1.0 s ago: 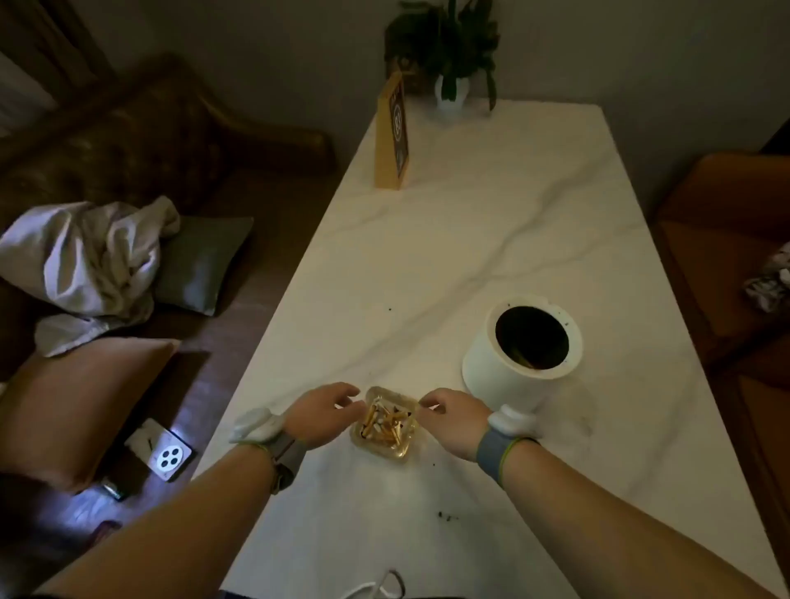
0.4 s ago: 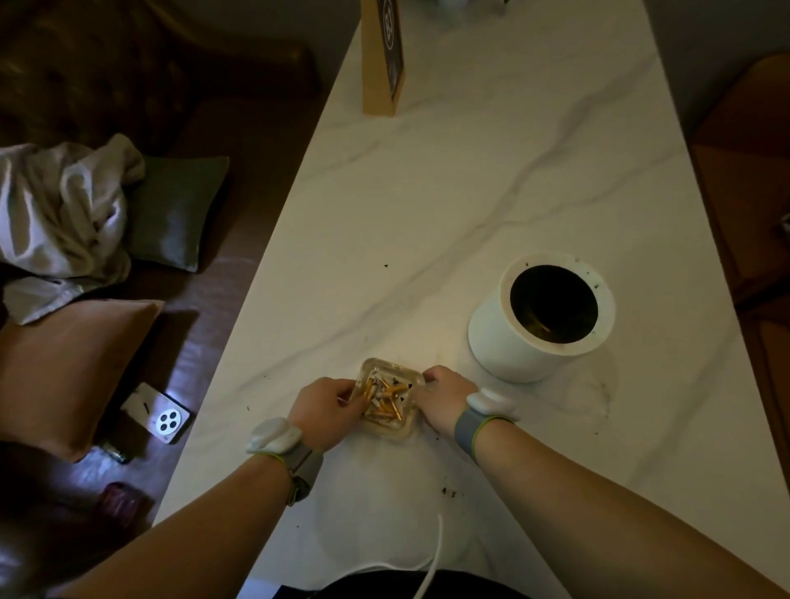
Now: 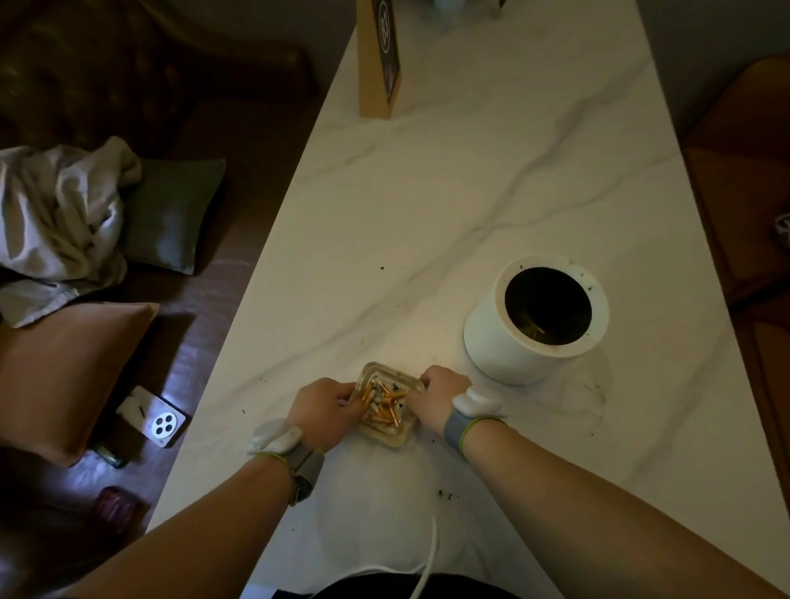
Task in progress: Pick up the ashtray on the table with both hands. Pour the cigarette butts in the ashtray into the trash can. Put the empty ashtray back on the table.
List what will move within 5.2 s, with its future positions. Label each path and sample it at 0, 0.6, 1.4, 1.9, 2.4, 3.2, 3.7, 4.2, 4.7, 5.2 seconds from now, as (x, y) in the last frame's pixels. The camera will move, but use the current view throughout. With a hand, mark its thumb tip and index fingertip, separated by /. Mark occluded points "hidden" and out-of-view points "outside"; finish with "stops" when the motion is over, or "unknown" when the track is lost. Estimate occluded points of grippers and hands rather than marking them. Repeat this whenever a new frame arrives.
square glass ashtray: (385, 404) (382, 401) (441, 319) (555, 274) (613, 245) (609, 239) (590, 261) (600, 244) (575, 229) (465, 282)
bunch of cigarette butts: (384, 404) (382, 398) (440, 306) (549, 265) (602, 240) (576, 261) (551, 338) (551, 338) (551, 338) hidden
left hand: (365, 393)/(358, 409) (364, 385)/(368, 397) (414, 275)/(417, 285) (523, 227)/(531, 235) (576, 213)/(577, 204) (551, 245)/(569, 203) (537, 259)/(551, 231) (539, 244)/(555, 211) (521, 210)/(538, 166) (421, 255)/(432, 263)
right hand: (408, 388)/(418, 390) (407, 371)/(404, 376) (484, 293)/(479, 312) (611, 250)/(594, 277) (673, 218)/(648, 239) (631, 262)/(644, 209) (628, 284)/(620, 251) (633, 272)/(631, 227) (625, 228)/(625, 186) (517, 238)/(500, 256)

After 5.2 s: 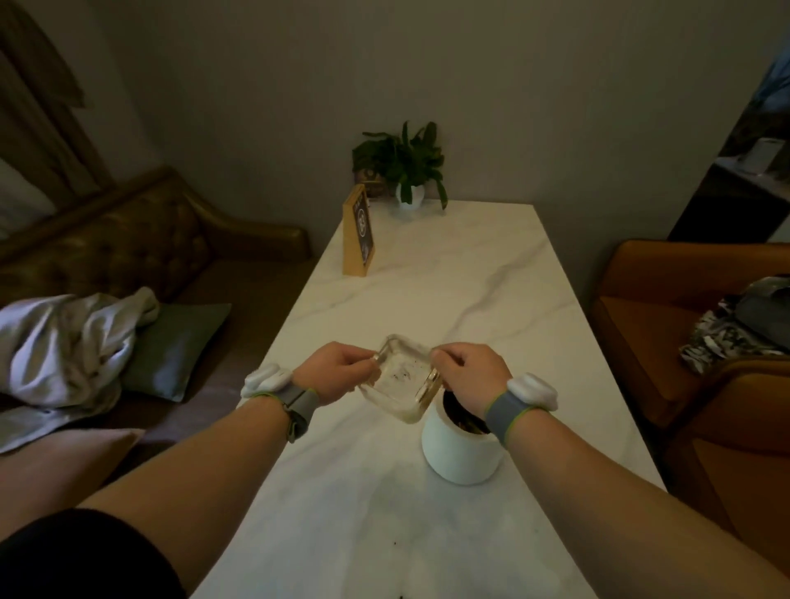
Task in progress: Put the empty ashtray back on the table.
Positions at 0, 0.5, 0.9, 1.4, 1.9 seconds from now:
square glass ashtray: (402, 377) (348, 424) (339, 464) (340, 486) (341, 486)
left hand: (375, 361)/(384, 368) (319, 416)/(327, 420) (310, 468)/(317, 477) (315, 488)/(313, 508) (317, 488)/(320, 501)
right hand: (434, 348)/(427, 361) (373, 390)/(371, 407) (358, 427)/(352, 432) (360, 448)/(355, 452) (363, 454)/(356, 455)

